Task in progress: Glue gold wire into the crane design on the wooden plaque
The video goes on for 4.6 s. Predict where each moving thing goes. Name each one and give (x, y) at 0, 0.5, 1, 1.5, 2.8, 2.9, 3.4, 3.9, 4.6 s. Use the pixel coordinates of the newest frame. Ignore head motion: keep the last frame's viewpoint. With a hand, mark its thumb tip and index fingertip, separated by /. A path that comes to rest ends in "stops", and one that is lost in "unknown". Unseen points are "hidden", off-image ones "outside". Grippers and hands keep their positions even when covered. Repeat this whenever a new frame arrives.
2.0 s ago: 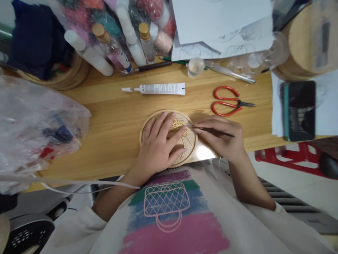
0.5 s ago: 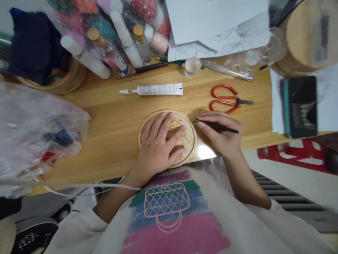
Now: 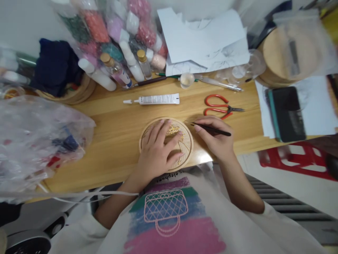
black tweezers: (212, 129) (206, 137) (198, 139) (196, 139) (197, 143) stops
right hand: (194, 127)/(195, 125) (197, 129)/(190, 125) (193, 135)/(181, 127) (191, 135)/(181, 127) (192, 141)/(179, 131) (192, 141)/(178, 131) (192, 140)/(181, 133) (192, 138)/(186, 129) (191, 139)/(182, 132)

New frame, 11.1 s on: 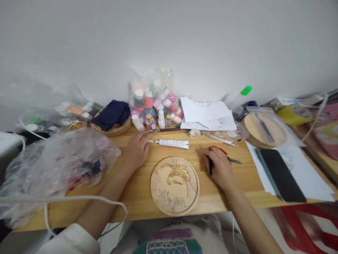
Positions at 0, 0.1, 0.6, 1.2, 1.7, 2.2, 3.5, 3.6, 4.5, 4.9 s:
black tweezers: (211, 164) (211, 164) (210, 160) (220, 173) (222, 211) (217, 216) (212, 197) (212, 198) (218, 197) (215, 204)
thin gold wire strand: hidden hidden hidden hidden (176, 179) (181, 184) (191, 182) (191, 182) (189, 184) (192, 184)
left hand: (147, 142)/(153, 136) (143, 141)/(150, 134) (139, 136)/(143, 134) (146, 155)/(153, 154) (147, 175)/(156, 178) (162, 177)/(168, 172) (182, 185)/(186, 186) (182, 185)/(186, 187) (182, 182)/(184, 180) (189, 175)/(187, 178)
right hand: (205, 156)/(200, 155) (205, 155)/(200, 154) (205, 154)/(200, 152) (211, 162)/(206, 158) (204, 195)/(202, 192) (200, 200)/(197, 205) (197, 186)/(196, 186) (196, 186)/(195, 188) (199, 189)/(198, 192) (196, 195)/(195, 192)

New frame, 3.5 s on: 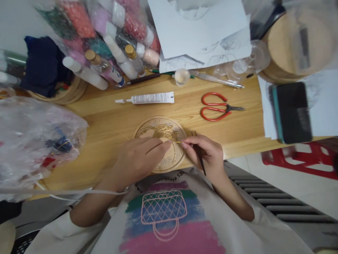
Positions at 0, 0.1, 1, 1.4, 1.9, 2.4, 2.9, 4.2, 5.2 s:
black tweezers: (200, 155) (200, 155) (206, 155) (201, 162) (195, 156) (197, 143) (186, 127) (184, 110) (177, 127)
round wooden plaque with crane design: (160, 145) (160, 145) (160, 145) (160, 145) (160, 145) (160, 144) (171, 150) (182, 137) (182, 137)
thin gold wire strand: (176, 142) (176, 143) (170, 146) (174, 147) (23, 46) (26, 83) hidden (153, 127) (159, 124)
left hand: (164, 147)/(170, 147) (164, 148)/(169, 148) (160, 146)/(162, 144) (164, 139)/(166, 141) (175, 131)/(171, 145) (161, 114)/(159, 121) (152, 120)/(148, 125) (147, 124)/(148, 126) (154, 126)/(159, 124)
right hand: (183, 144)/(181, 146) (183, 145)/(181, 147) (183, 150)/(182, 153) (181, 155)/(178, 153) (177, 145)/(184, 156) (186, 141)/(185, 135) (182, 124)/(174, 128) (171, 112)/(171, 114) (160, 125)/(165, 126)

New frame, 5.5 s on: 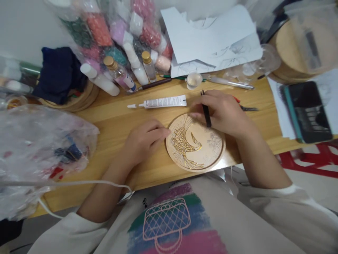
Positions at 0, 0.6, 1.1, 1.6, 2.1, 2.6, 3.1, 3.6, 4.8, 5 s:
black tweezers: (206, 111) (203, 111) (204, 111) (204, 111) (204, 111) (204, 112) (201, 113) (191, 106) (202, 147) (198, 145)
round wooden plaque with crane design: (195, 142) (195, 142) (195, 142) (195, 142) (195, 142) (195, 142) (199, 141) (195, 134) stops
left hand: (167, 134)/(170, 134) (172, 142)/(174, 136) (172, 141)/(174, 137) (168, 138)/(174, 133) (171, 140)/(175, 136) (167, 137)/(174, 132) (165, 134)/(167, 135) (167, 135)/(167, 138) (163, 136)/(164, 142) (163, 135)/(163, 142)
right hand: (189, 116)/(190, 111) (190, 114)/(190, 113) (190, 115)/(190, 113) (189, 115)/(191, 114) (189, 115)/(190, 114) (190, 114)/(189, 115) (187, 116)/(184, 118) (177, 111)/(177, 110) (184, 148)/(183, 144) (181, 146)/(178, 144)

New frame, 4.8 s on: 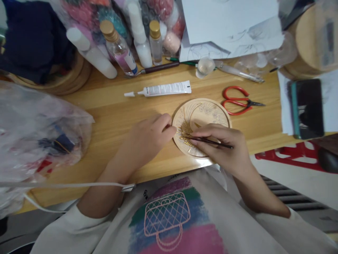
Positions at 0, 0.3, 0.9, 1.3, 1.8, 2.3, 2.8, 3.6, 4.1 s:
black tweezers: (210, 141) (206, 139) (205, 137) (206, 139) (223, 130) (225, 133) (223, 139) (224, 156) (226, 156)
round wooden plaque with crane design: (202, 128) (202, 128) (202, 128) (202, 128) (202, 128) (200, 126) (199, 125) (199, 137) (199, 136)
left hand: (169, 128)/(167, 135) (169, 127)/(167, 134) (171, 130)/(168, 136) (173, 132)/(170, 135) (170, 133)/(171, 139) (171, 129)/(170, 134) (173, 127)/(178, 125) (167, 136)/(175, 132) (174, 117)/(177, 122)
right hand: (191, 141)/(190, 137) (188, 139)/(186, 137) (187, 136)/(185, 137) (187, 135)/(186, 136) (200, 127)/(202, 126) (207, 128)/(208, 125) (208, 134)/(209, 131) (208, 150)/(210, 149) (209, 151)/(211, 149)

